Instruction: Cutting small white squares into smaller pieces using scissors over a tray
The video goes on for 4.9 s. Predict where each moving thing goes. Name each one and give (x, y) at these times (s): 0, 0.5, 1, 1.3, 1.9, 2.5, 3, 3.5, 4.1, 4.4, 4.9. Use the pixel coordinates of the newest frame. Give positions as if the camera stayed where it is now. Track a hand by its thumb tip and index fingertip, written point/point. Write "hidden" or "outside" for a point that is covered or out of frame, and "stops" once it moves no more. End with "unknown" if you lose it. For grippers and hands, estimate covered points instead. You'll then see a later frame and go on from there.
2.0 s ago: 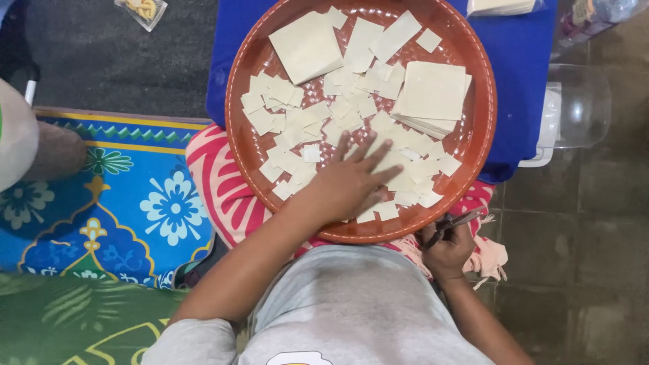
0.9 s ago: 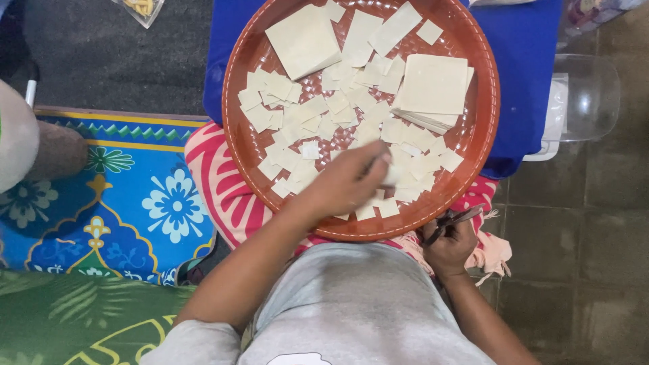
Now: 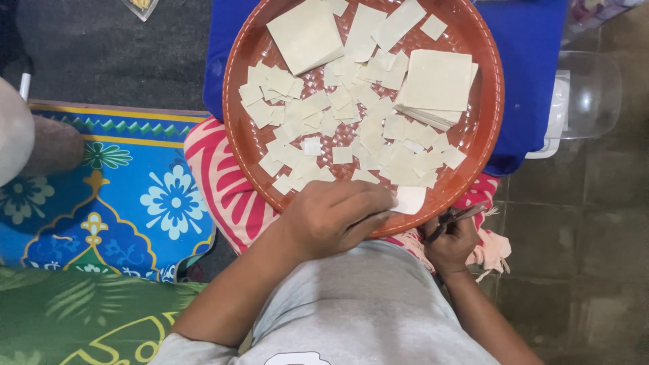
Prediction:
black-handled scissors: (451, 220) (480, 245) (502, 243) (488, 252) (432, 258) (398, 256) (398, 256) (475, 212) (524, 202) (518, 207) (521, 209)
small white wrapper piece: (408, 200) (408, 233) (414, 233) (405, 223) (405, 217) (397, 207) (395, 206) hidden hidden hidden hidden
left hand: (389, 209)/(393, 202) (383, 232)/(393, 227) (396, 240)/(393, 231) (391, 221)/(393, 201) (392, 210)/(394, 209) (389, 202)/(387, 205) (391, 207)/(389, 211) (364, 164)/(360, 158) (312, 134)/(300, 105) (293, 128)/(285, 113) (284, 132)/(288, 122)
right hand: (432, 209)/(440, 219) (450, 222)/(457, 226) (413, 243)/(427, 228) (407, 235)/(421, 219) (393, 222)/(402, 203) (394, 211)/(403, 201) (393, 209)/(399, 199) (429, 204)/(444, 187) (478, 188)/(488, 187) (474, 194)/(483, 192) (479, 201)/(486, 192)

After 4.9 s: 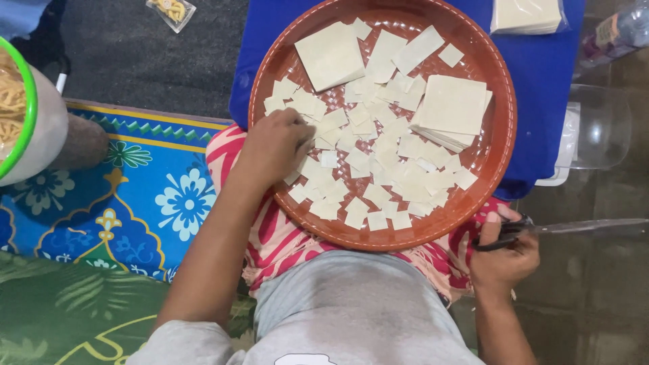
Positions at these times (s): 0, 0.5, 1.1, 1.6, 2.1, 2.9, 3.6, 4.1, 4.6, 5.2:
black-handled scissors: (537, 229) (516, 235) (530, 251) (503, 289) (491, 282) (398, 245) (404, 248) (409, 243) (407, 241) (402, 239)
long white wrapper strip: hidden hidden hidden hidden hidden (400, 151) (398, 152) (405, 169) (403, 174) (397, 175)
left hand: (307, 142)/(311, 133) (319, 148)/(318, 129) (328, 148)/(335, 131) (358, 173)/(370, 168) (363, 177)/(362, 175) (360, 151)/(386, 128) (355, 151)/(388, 125) (370, 166)/(403, 139) (358, 169)/(401, 142) (368, 177)/(391, 146)
right hand: (494, 219)/(502, 210) (471, 225)/(480, 221) (482, 227)/(491, 226) (460, 253)/(468, 246) (449, 253)/(457, 246) (379, 279)/(381, 263) (383, 280)/(385, 269) (388, 273)/(390, 261) (385, 274)/(391, 264) (381, 272)/(388, 268)

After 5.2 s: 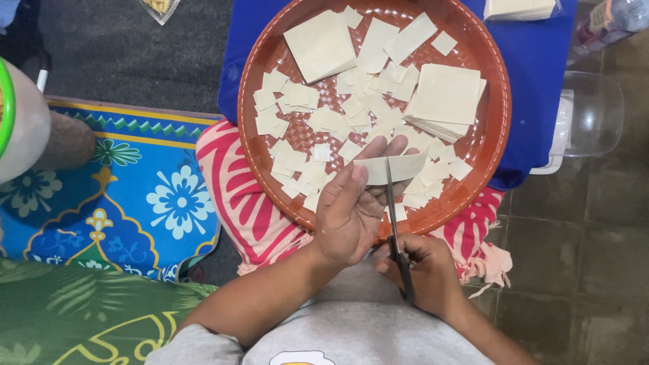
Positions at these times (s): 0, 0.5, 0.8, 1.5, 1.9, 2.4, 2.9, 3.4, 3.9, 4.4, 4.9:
black-handled scissors: (394, 233) (390, 225) (435, 215) (462, 209) (456, 211) (430, 236) (414, 238) (417, 235) (412, 228) stops
long white wrapper strip: (389, 168) (358, 161) (351, 155) hidden hidden hidden hidden hidden hidden hidden hidden
short white wrapper strip: hidden hidden hidden hidden hidden (387, 164) (401, 156) (413, 169) (409, 164) (405, 166) (403, 165)
left hand: (360, 172)/(383, 139) (338, 155)/(361, 137) (364, 158)/(373, 147) (379, 218)/(393, 197) (378, 212)/(386, 193) (381, 166)/(380, 154) (379, 153)/(399, 137) (395, 164)/(415, 140) (388, 161)/(409, 133) (380, 162)/(404, 128) (378, 160)/(402, 126)
right hand: (374, 266)/(381, 263) (377, 249)/(386, 263) (415, 246)/(412, 246) (435, 233)/(434, 239) (431, 231)/(430, 237) (416, 283)/(409, 258) (397, 282)/(397, 262) (396, 271)/(398, 260) (392, 264)/(396, 259) (393, 272)/(396, 263) (393, 272)/(396, 265)

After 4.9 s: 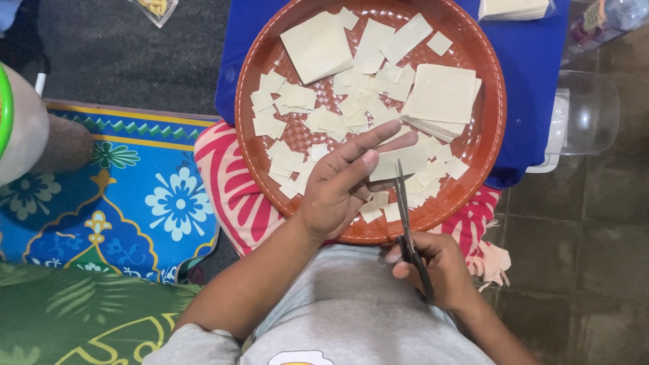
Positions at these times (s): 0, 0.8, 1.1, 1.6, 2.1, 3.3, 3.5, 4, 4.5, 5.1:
black-handled scissors: (407, 231) (399, 219) (400, 230) (505, 226) (497, 230) (486, 227) (484, 224) (483, 226) (479, 224) (476, 224)
short white wrapper strip: (396, 163) (376, 157) (358, 152) hidden hidden hidden hidden hidden hidden hidden
large white square wrapper sheet: (316, 47) (316, 47) (316, 47) (316, 47) (316, 47) (316, 47) (316, 47) (340, 35) (342, 29) (358, 29)
left hand: (371, 159)/(395, 125) (350, 142)/(383, 121) (354, 131)/(371, 118) (317, 164)/(309, 123) (375, 192)/(365, 147) (351, 155)/(365, 135) (345, 102)/(346, 80) (324, 60)/(331, 48) (327, 56)/(325, 44) (324, 71)/(327, 62)
right hand: (388, 271)/(392, 263) (388, 249)/(392, 258) (395, 260)/(394, 275) (462, 218)/(461, 217) (467, 217)/(460, 216) (450, 220)/(448, 217) (450, 219)/(453, 211) (452, 216)/(450, 220) (447, 217)/(458, 214) (446, 218)/(454, 213)

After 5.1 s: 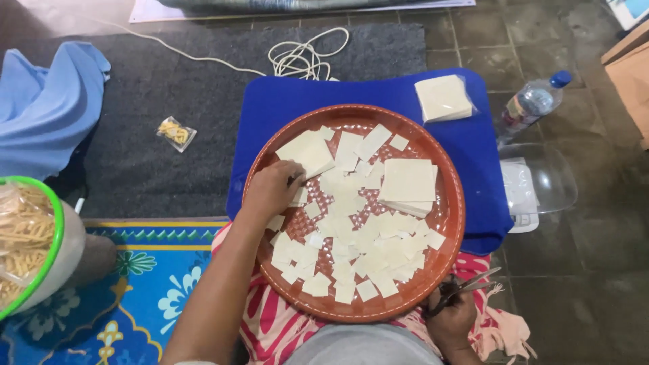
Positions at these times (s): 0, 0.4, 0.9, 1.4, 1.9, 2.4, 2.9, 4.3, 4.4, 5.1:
left hand: (298, 180)/(300, 174) (313, 176)/(318, 161) (321, 170)/(325, 163) (318, 167)/(324, 160) (318, 166)/(324, 159) (309, 171)/(311, 168) (290, 185)/(288, 190) (287, 182)/(289, 182) stops

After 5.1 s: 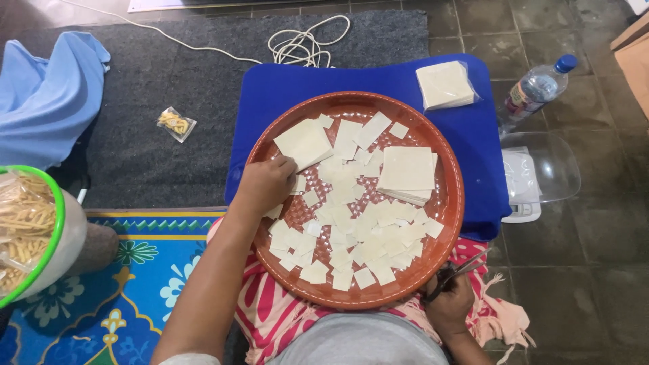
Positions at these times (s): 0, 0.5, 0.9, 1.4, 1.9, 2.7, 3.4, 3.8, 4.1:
black-handled scissors: (453, 273) (455, 273) (453, 275) (456, 277) (455, 277) (454, 279) (522, 294) (471, 277) (448, 280)
large white square wrapper sheet: (303, 143) (299, 141) (297, 145) (298, 143) (294, 146) (278, 153) (315, 242) (357, 274) (343, 273)
left hand: (290, 171)/(290, 168) (288, 162)/(285, 158) (290, 168)/(288, 159) (287, 161)/(289, 159) (281, 149)/(281, 146) (265, 156)/(283, 148) (344, 241)/(347, 233) (363, 283)/(367, 274) (346, 276)/(354, 265)
right hand: (428, 273)/(437, 273) (426, 275)/(437, 273) (426, 274)/(437, 273) (427, 273)/(436, 275) (426, 276)/(438, 275) (426, 279)/(438, 272) (483, 280)/(481, 274) (409, 281)/(411, 249) (385, 293)/(386, 266)

